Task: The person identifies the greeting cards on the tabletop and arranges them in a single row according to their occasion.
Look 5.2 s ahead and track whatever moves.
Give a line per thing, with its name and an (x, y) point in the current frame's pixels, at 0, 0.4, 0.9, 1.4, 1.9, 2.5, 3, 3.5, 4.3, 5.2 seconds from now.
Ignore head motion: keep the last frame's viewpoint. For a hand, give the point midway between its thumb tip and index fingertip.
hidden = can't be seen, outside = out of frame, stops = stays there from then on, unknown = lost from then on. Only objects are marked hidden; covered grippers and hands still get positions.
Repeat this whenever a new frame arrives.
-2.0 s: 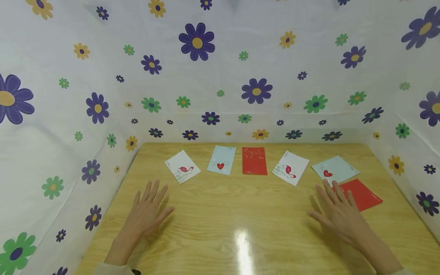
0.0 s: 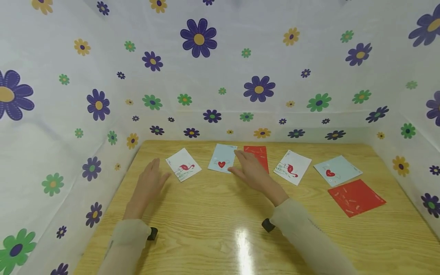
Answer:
white flamingo greeting card: (184, 164) (184, 164) (184, 164) (184, 164) (181, 165) (181, 165) (183, 166) (190, 168) (195, 181) (194, 207)
left hand: (166, 165) (166, 162) (167, 160) (170, 159) (173, 160) (174, 160) (173, 157) (178, 156) (184, 163) (185, 181)
right hand: (233, 160) (217, 157) (202, 159) (193, 164) (192, 169) (191, 165) (193, 159) (199, 154) (206, 159) (209, 185)

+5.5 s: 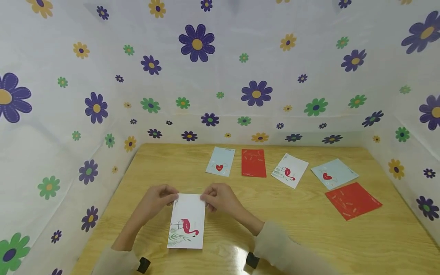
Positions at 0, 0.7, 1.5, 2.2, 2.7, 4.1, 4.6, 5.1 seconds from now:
white flamingo greeting card: (187, 220) (181, 221) (179, 217) stops
left hand: (181, 193) (176, 196) (175, 194) (175, 195) (175, 196) (201, 172) (223, 158) (239, 151)
right hand: (204, 197) (198, 201) (196, 197) (195, 197) (195, 196) (229, 177) (252, 166) (276, 158)

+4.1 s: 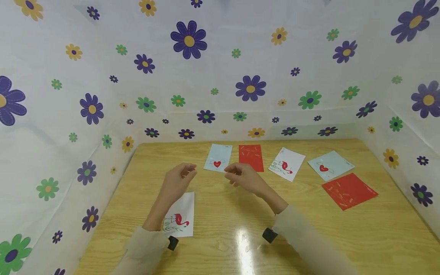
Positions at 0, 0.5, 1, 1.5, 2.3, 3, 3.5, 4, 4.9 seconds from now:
left hand: (198, 168) (220, 154) (235, 147) (249, 146) (265, 156) (270, 164) (270, 168) stops
right hand: (226, 173) (249, 161) (272, 152) (290, 149) (303, 153) (296, 157) (294, 158) (298, 149) (296, 150)

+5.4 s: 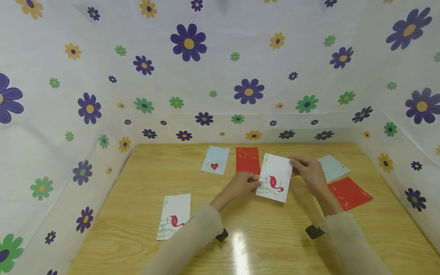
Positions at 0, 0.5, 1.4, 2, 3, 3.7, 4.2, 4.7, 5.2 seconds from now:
white flamingo greeting card: (274, 177) (265, 189) (244, 209) (224, 214) (212, 210) (211, 212) stops
left hand: (260, 185) (252, 198) (233, 184) (216, 188) (204, 187) (202, 190) stops
right hand: (288, 158) (277, 168) (255, 184) (238, 189) (224, 189) stops

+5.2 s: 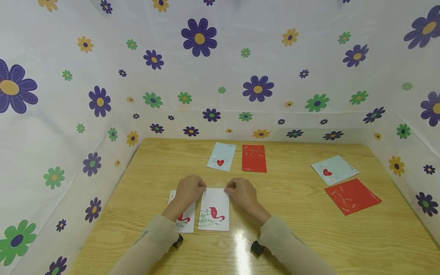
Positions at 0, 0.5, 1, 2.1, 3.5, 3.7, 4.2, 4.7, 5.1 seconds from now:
light blue heart greeting card: (221, 157) (221, 157) (221, 157) (222, 157) (221, 161) (219, 157) (228, 159) (239, 173) (245, 185)
left hand: (207, 187) (205, 176) (206, 149) (219, 155) (218, 144) (216, 140) (220, 141) (230, 151) (236, 162)
right hand: (227, 188) (231, 181) (238, 161) (229, 159) (226, 153) (230, 145) (241, 142) (251, 152) (258, 163)

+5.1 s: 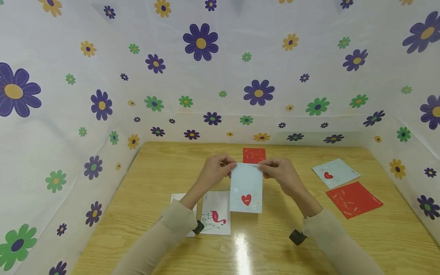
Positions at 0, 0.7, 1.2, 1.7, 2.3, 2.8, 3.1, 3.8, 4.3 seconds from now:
light blue heart greeting card: (246, 188) (253, 205) (254, 211) stops
left hand: (237, 165) (243, 180) (245, 187) (243, 188) (241, 190) (241, 191) (241, 191) (245, 185) (259, 174)
right hand: (259, 166) (264, 181) (264, 188) (262, 190) (261, 192) (260, 192) (259, 192) (263, 188) (290, 178)

